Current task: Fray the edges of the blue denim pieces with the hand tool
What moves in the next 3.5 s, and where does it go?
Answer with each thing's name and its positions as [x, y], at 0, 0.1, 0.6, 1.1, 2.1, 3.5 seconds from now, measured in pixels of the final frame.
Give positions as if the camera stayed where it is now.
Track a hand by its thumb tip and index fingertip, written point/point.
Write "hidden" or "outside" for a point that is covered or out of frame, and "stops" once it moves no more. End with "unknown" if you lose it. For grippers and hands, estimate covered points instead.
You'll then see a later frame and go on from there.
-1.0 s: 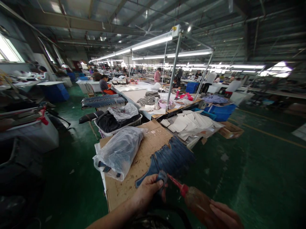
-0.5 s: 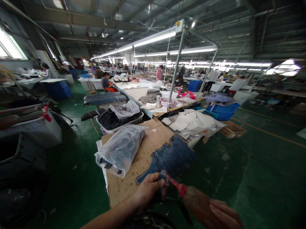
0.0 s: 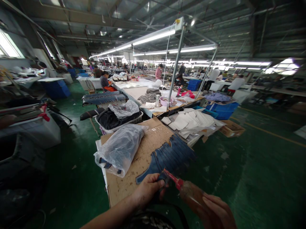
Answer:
amber squeeze bottle with red nozzle: [193, 197] [194, 198] [206, 202] [201, 212] [197, 204] [195, 219]
blue denim piece: [158, 175] [158, 175] [149, 175] [137, 169] [138, 168] [147, 198]
left hand: [167, 180]/[166, 186] [167, 180]/[166, 186] [163, 183]/[167, 184] [156, 182]/[164, 177] [156, 183]/[163, 177] [166, 178]/[166, 181]
right hand: [202, 207]/[204, 201] [201, 209]/[202, 203] [218, 211]/[216, 201] [212, 217]/[208, 206] [206, 206]/[203, 197] [203, 220]/[198, 207]

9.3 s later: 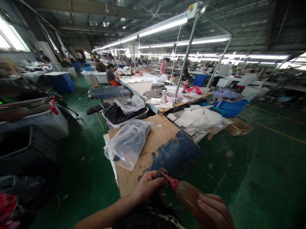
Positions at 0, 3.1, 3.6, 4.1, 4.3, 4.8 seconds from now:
amber squeeze bottle with red nozzle: [189, 197] [188, 200] [182, 201] [184, 195] [182, 196] hidden
blue denim piece: [157, 176] [153, 182] [152, 182] [156, 178] [157, 174] [159, 173]
left hand: [169, 179]/[167, 185] [153, 177]/[159, 167] [152, 177]/[158, 167] [153, 174]/[159, 165] [154, 173]/[160, 164] [154, 171]/[161, 163]
right hand: [200, 209]/[200, 205] [197, 200]/[193, 193] [192, 199]/[187, 192] stops

